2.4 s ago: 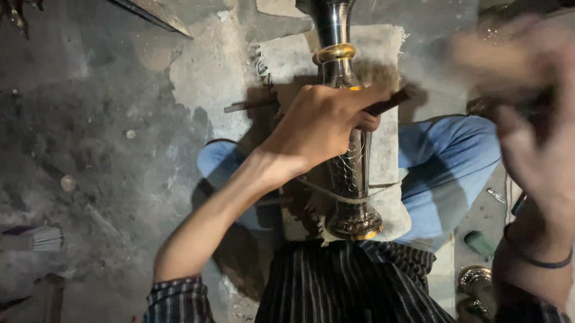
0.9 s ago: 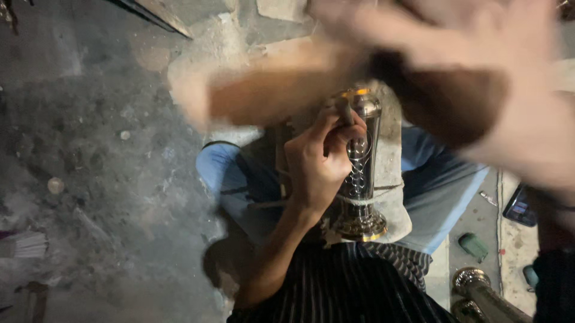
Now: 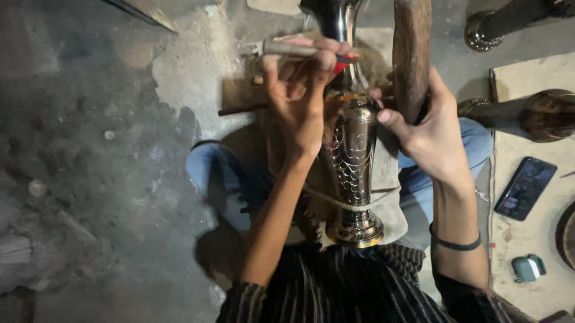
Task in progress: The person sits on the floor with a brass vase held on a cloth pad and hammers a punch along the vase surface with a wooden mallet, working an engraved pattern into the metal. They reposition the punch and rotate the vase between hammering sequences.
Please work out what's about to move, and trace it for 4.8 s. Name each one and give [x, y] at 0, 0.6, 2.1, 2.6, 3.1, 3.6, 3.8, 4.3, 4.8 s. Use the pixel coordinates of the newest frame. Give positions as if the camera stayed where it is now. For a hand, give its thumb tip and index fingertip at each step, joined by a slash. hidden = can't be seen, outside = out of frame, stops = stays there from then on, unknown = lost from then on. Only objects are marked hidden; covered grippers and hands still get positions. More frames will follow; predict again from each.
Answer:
metal engraving punch: [307, 52] [333, 102] [342, 100] [366, 89] [393, 97] [405, 118] [406, 124] [357, 91] [361, 95]
wooden mallet stick: [411, 56] [495, 116] [340, 31] [429, 43] [535, 60] [469, 126] [464, 138] [487, 89] [464, 18]
left hand: [325, 66]/[309, 51] [351, 116]/[341, 102] [346, 108]/[347, 92] [361, 105]/[367, 78] [384, 111]/[398, 94] [383, 114]/[415, 106] [385, 120]/[420, 110] [353, 105]/[364, 85] [358, 103]/[368, 94]
right hand: [380, 112]/[399, 76] [462, 121]/[483, 95] [467, 88]/[427, 33] [485, 57]/[459, 16] [492, 100]/[495, 54] [465, 145]/[525, 119] [455, 150]/[492, 128] [432, 114]/[447, 112] [478, 70]/[462, 34]

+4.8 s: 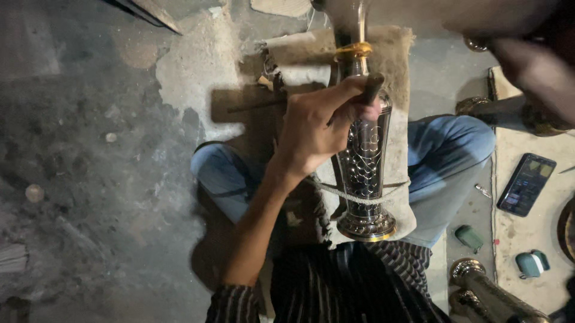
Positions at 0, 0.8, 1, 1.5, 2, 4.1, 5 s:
metal engraving punch: [370, 92] [343, 115] [359, 108] [391, 100] [408, 128] [325, 118] [373, 109]
wooden mallet stick: [467, 16] [364, 81] [381, 69] [536, 49] [476, 129] [301, 46] [423, 63]
left hand: [366, 99]/[378, 90] [358, 118]/[354, 110] [353, 117]/[361, 104] [381, 115]/[393, 99] [384, 119]/[419, 116] [346, 124]/[341, 119] [366, 117]/[374, 110]
right hand: [482, 67]/[466, 32] [420, 74]/[347, 17] [440, 63]/[383, 14] [487, 91]/[465, 32] [467, 135]/[536, 126] [401, 48]/[374, 31] [469, 73]/[455, 24]

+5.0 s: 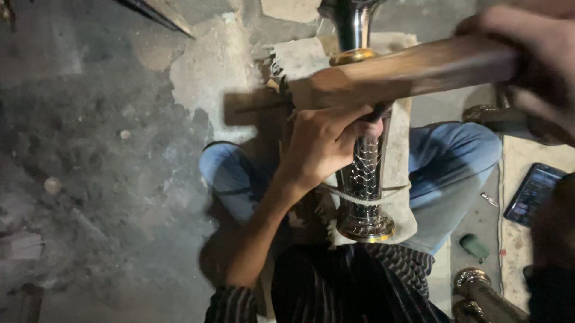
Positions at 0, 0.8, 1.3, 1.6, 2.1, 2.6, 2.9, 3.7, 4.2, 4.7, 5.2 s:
metal engraving punch: [376, 113] [405, 143] [366, 110] [369, 109] [366, 109] [330, 129] [330, 133] [328, 131] [345, 123] [364, 121] [404, 147]
wooden mallet stick: [427, 70] [545, 145] [523, 84] [543, 54] [400, 50] [300, 57] [335, 97] [305, 89] [356, 83] [420, 65] [522, 140]
left hand: [369, 121]/[377, 115] [390, 134]/[421, 130] [360, 119]/[371, 110] [362, 118]/[374, 111] [360, 119]/[371, 114] [344, 136]/[343, 133] [338, 136]/[340, 136] [345, 136]/[344, 134] [356, 131]/[354, 129] [360, 128]/[365, 133] [375, 134]/[416, 133]
right hand: [473, 80]/[458, 32] [499, 134]/[541, 132] [459, 128]/[479, 123] [483, 92]/[494, 63] [474, 81]/[438, 38] [443, 63]/[415, 39] [403, 66]/[367, 51] [391, 61]/[345, 46] [423, 58]/[367, 28] [478, 68]/[454, 37] [499, 149]/[517, 125]

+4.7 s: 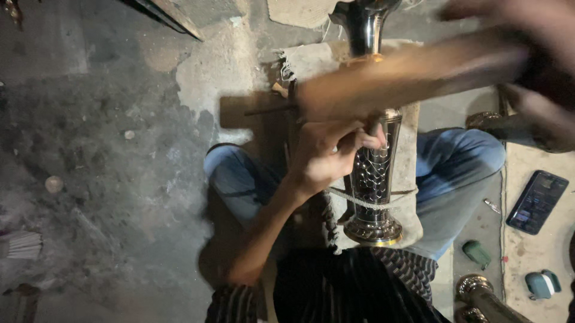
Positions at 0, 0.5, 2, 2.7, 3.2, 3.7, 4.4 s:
metal engraving punch: [371, 126] [410, 152] [354, 132] [333, 141] [333, 142] [340, 145] [372, 137]
wooden mallet stick: [427, 72] [527, 147] [349, 92] [329, 109] [293, 91] [274, 117] [421, 95]
left hand: [367, 132]/[372, 137] [381, 138]/[422, 138] [364, 138]/[361, 136] [352, 144]/[349, 144] [359, 145]/[349, 145] [358, 148]/[356, 148] [372, 141]/[378, 132]
right hand: [484, 75]/[460, 44] [504, 155]/[522, 132] [435, 73]/[412, 38] [380, 98]/[326, 59] [392, 68]/[337, 30] [386, 78]/[348, 43] [458, 93]/[451, 61]

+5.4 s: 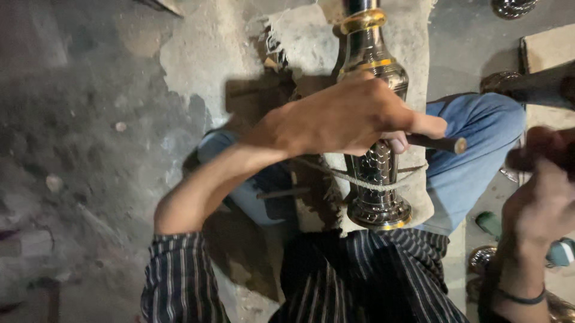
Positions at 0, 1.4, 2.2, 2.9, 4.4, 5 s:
metal engraving punch: [429, 142] [363, 106] [346, 115] [378, 109] [437, 136] [435, 124]
wooden mallet stick: [550, 151] [496, 112] [316, 96] [475, 33] [494, 139] [553, 127]
left hand: [404, 122]/[452, 129] [378, 117]/[380, 108] [360, 120]/[358, 115] [367, 122]/[381, 107] [407, 124]/[436, 128] [396, 118]/[444, 110]
right hand: [515, 147]/[530, 142] [451, 116]/[476, 106] [425, 42]/[369, 24] [494, 88]/[460, 25] [481, 138]/[516, 137] [501, 118]/[540, 104]

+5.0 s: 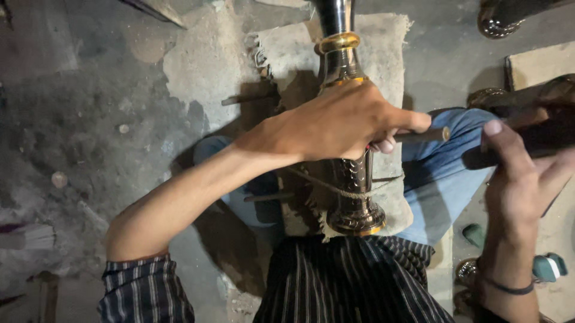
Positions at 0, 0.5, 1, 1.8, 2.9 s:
metal engraving punch: [415, 136] [357, 131] [346, 145] [359, 135] [411, 143]
wooden mallet stick: [530, 144] [491, 83] [372, 107] [433, 93] [485, 144]
left hand: [380, 129]/[423, 124] [357, 132]/[363, 121] [338, 141]/[342, 132] [344, 146]/[374, 127] [377, 144]/[424, 127]
right hand: [482, 133]/[518, 121] [443, 117]/[477, 85] [446, 92]/[421, 47] [460, 115]/[441, 72] [437, 136]/[471, 126]

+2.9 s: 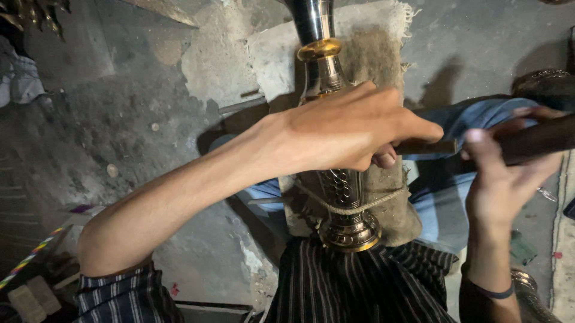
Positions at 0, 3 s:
metal engraving punch: [420, 148] [328, 135]
left hand: [382, 148]/[438, 129] [340, 137]/[337, 132]

